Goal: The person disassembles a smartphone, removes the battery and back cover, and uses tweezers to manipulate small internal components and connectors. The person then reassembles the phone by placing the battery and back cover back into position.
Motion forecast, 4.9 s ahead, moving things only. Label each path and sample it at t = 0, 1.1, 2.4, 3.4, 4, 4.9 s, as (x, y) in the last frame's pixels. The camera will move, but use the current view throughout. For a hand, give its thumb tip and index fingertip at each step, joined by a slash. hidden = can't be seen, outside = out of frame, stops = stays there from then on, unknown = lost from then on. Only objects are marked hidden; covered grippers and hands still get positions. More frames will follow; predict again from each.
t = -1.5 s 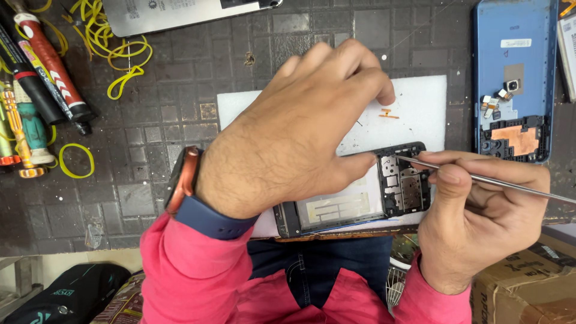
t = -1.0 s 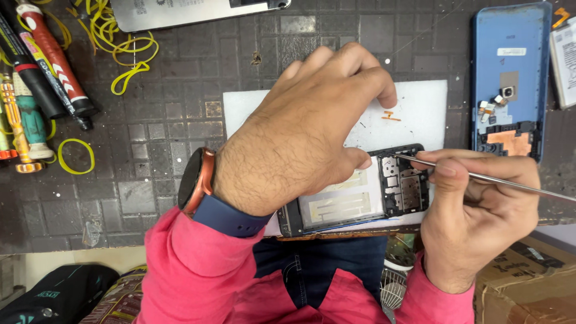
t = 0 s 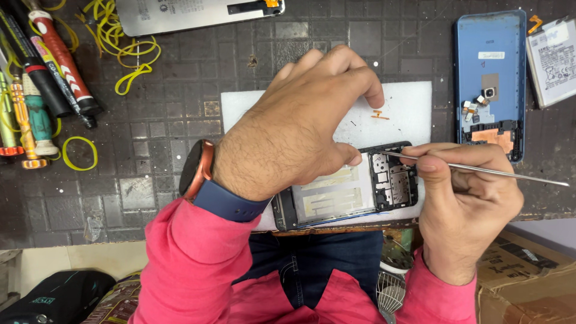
metal tweezers: (475, 168) (474, 168) (476, 174) (471, 182) (472, 174) (469, 176)
left hand: (357, 165)/(376, 107) (354, 164)/(374, 108) (352, 163)/(356, 115) (356, 163)/(351, 126) (353, 159)/(350, 141) (351, 153)/(350, 146)
right hand: (426, 149)/(437, 160) (423, 148)/(437, 159) (420, 152)/(435, 159) (417, 156)/(439, 155) stops

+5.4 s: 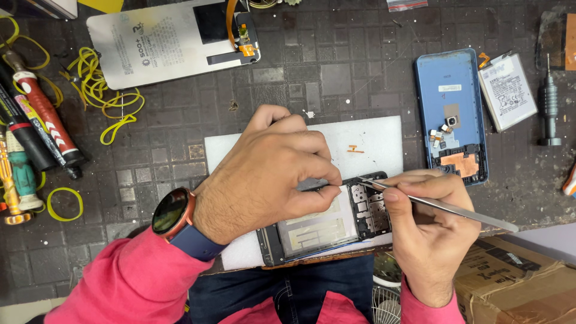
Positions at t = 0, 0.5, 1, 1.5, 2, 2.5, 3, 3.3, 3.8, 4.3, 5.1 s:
metal tweezers: (438, 204) (436, 193) (442, 191) (442, 191) (438, 192) (437, 191) (441, 189) stops
right hand: (389, 187)/(406, 192) (386, 184)/(400, 183) (395, 181)/(410, 179) (394, 180)/(409, 179) (391, 181)/(405, 180) (389, 179)/(402, 179) (392, 178)/(406, 176) (390, 180)/(402, 177) (395, 180)/(409, 181) (395, 179)/(408, 180) (391, 178)/(404, 179)

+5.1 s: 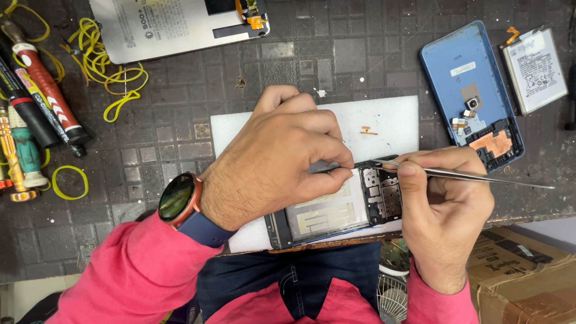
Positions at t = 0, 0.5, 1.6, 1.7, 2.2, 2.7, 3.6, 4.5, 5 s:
metal tweezers: (462, 176) (464, 178) (463, 177) (463, 176) (466, 176) (455, 178) (458, 190) stops
right hand: (407, 162)/(421, 163) (410, 163)/(424, 167) (409, 162)/(421, 164) (407, 161)/(420, 160) (409, 163)/(421, 163) (398, 167)/(410, 167) (390, 175)/(401, 179) (398, 173)/(411, 176) (396, 174)/(408, 177)

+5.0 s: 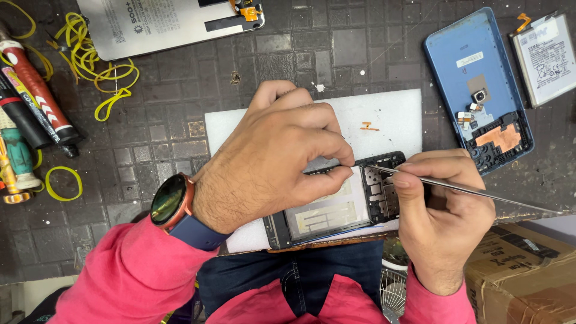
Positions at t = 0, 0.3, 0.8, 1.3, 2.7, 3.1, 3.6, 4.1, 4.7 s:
metal tweezers: (464, 189) (465, 189) (474, 186) (469, 191) (482, 163) (476, 160) (473, 166) (474, 165) (481, 169)
left hand: (344, 176)/(342, 169) (343, 177)/(340, 168) (347, 181)/(353, 162) (364, 194)/(346, 183) (345, 147)/(334, 126) (345, 178)/(341, 160) (344, 175)/(341, 166) (343, 173)/(340, 169) (346, 143)/(349, 135)
right hand: (398, 170)/(411, 173) (397, 170)/(408, 176) (408, 173)/(419, 180) (401, 180)/(412, 187) (421, 159)/(430, 155) (416, 157)/(417, 159) (412, 159)/(411, 159) (416, 158)/(410, 163) (431, 160)/(427, 163)

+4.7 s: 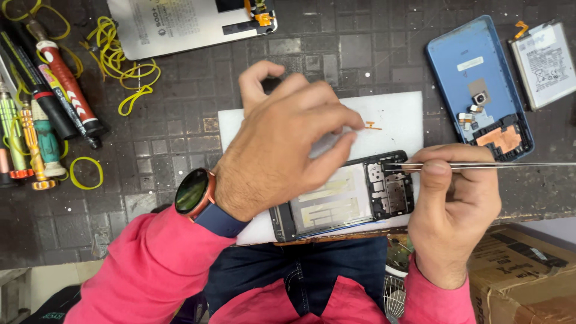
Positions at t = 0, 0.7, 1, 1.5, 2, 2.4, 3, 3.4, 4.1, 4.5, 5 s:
metal tweezers: (482, 166) (476, 166) (481, 169) (483, 171) (483, 169) (482, 170) (482, 170) (480, 171) (480, 170) (479, 170) (470, 174)
small orange flex cable: (372, 126) (373, 129) (381, 128) (379, 130) (380, 129) (380, 128) (380, 128) (381, 141) (382, 162) (382, 159) (383, 157)
left hand: (350, 140)/(353, 133) (362, 138)/(360, 128) (375, 126)/(364, 120) (375, 132)/(367, 121) (358, 121)/(348, 134) (378, 142)/(367, 142) (374, 128)/(363, 127) (376, 126)/(362, 123) (371, 166)/(362, 165) stops
right hand: (433, 157)/(430, 161) (424, 159)/(423, 165) (430, 160)/(428, 164) (435, 159)/(433, 162) (432, 157)/(430, 163) (434, 160)/(435, 162) (435, 160)/(435, 163) (436, 161)/(435, 164) (438, 158)/(437, 163) (439, 159)/(438, 164) (419, 158)/(426, 161)

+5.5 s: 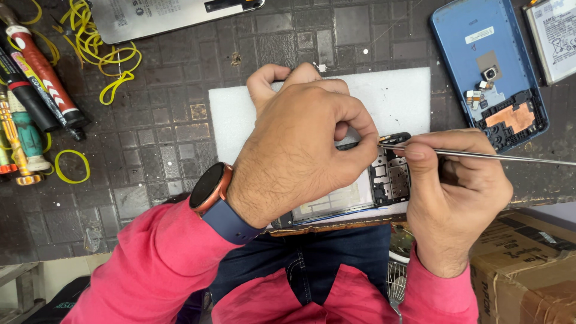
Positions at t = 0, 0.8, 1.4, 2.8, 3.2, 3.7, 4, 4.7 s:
left hand: (373, 144)/(364, 148) (373, 141)/(368, 144) (372, 143)/(364, 146) (369, 157)/(362, 144) (365, 155)/(375, 138) (369, 157)/(370, 144) (365, 158)/(364, 145) (366, 156)/(380, 140)

